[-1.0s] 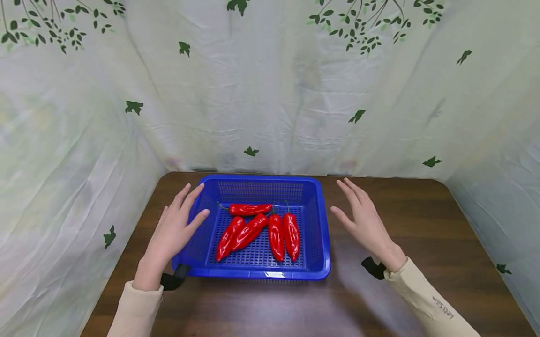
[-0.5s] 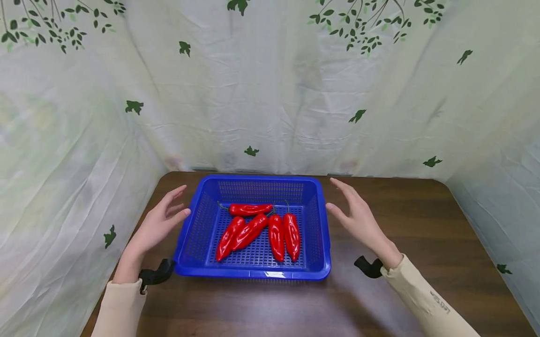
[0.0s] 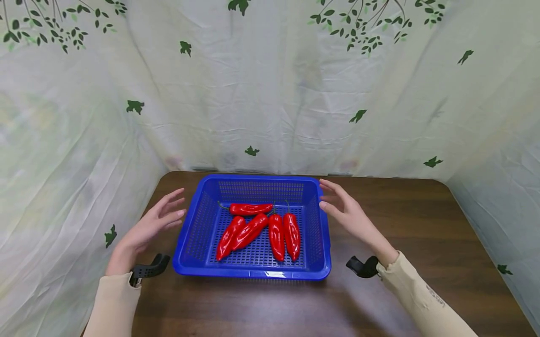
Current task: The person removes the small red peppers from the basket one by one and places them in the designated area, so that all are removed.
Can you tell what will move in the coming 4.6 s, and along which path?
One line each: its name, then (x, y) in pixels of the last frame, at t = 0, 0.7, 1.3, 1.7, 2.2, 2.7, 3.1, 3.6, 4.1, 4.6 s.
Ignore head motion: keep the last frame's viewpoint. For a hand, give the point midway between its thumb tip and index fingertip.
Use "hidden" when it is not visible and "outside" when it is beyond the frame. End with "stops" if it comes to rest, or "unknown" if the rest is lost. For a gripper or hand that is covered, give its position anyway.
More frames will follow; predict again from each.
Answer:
left hand: (176, 200) (182, 206) (189, 209) (193, 210) stops
right hand: (312, 192) (300, 196) (290, 203) (287, 206) (283, 206) (278, 214) (276, 216) (274, 219) (274, 224) (272, 223)

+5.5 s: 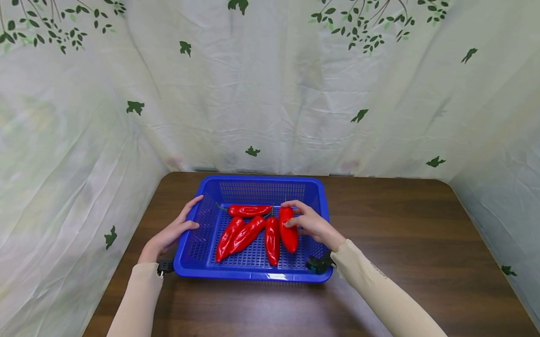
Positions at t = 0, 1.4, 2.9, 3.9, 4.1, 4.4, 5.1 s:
small red pepper: (288, 229) (317, 216) (352, 218) (350, 224) stops
right hand: (276, 215) (308, 199) (345, 201) (342, 209) (341, 210) stops

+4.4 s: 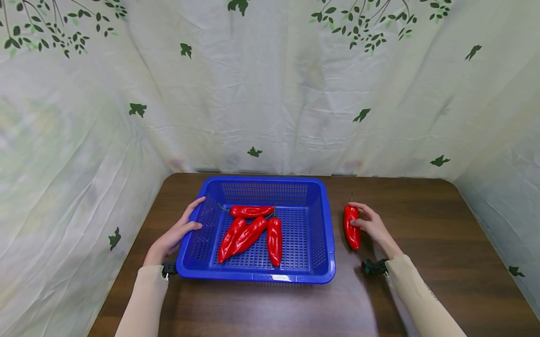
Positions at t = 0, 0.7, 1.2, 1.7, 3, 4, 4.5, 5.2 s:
right hand: (343, 211) (342, 212) (345, 211) (350, 206) (313, 196) (287, 201) (276, 207) (270, 212)

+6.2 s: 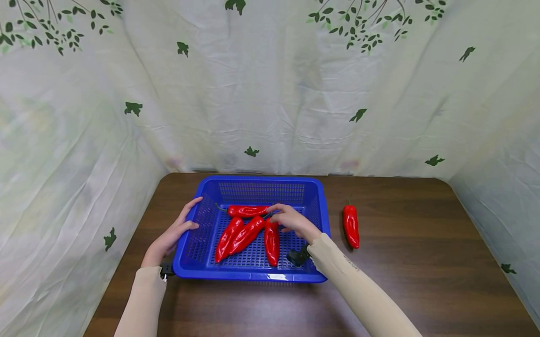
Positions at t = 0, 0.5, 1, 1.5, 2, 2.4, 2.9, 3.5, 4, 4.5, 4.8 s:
small red pepper: (272, 242) (272, 243) (268, 246) (266, 245) (264, 245) (264, 242) (267, 235) (278, 227) (290, 220) (304, 216) (315, 214)
right hand: (260, 217) (257, 224) (256, 227) (255, 227) (253, 229) (253, 223) (256, 216) (265, 206) (278, 199) (294, 194) (305, 193)

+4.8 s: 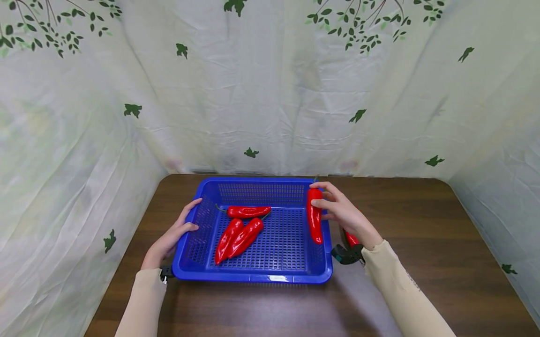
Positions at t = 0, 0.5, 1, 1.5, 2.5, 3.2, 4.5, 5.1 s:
small red pepper: (315, 215) (336, 214) (349, 219) (358, 221) (367, 226) stops
right hand: (304, 194) (327, 193) (338, 196) (347, 199) (358, 205) (358, 207) (356, 210) (361, 205)

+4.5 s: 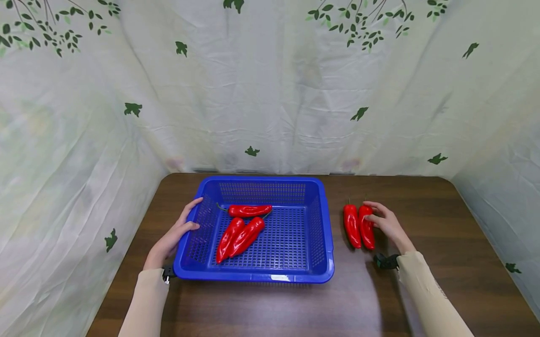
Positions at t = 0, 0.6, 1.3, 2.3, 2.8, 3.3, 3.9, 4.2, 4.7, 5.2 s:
right hand: (357, 209) (363, 204) (351, 195) (317, 193) (294, 195) (278, 201) (266, 205) (264, 207) (257, 209) (254, 213)

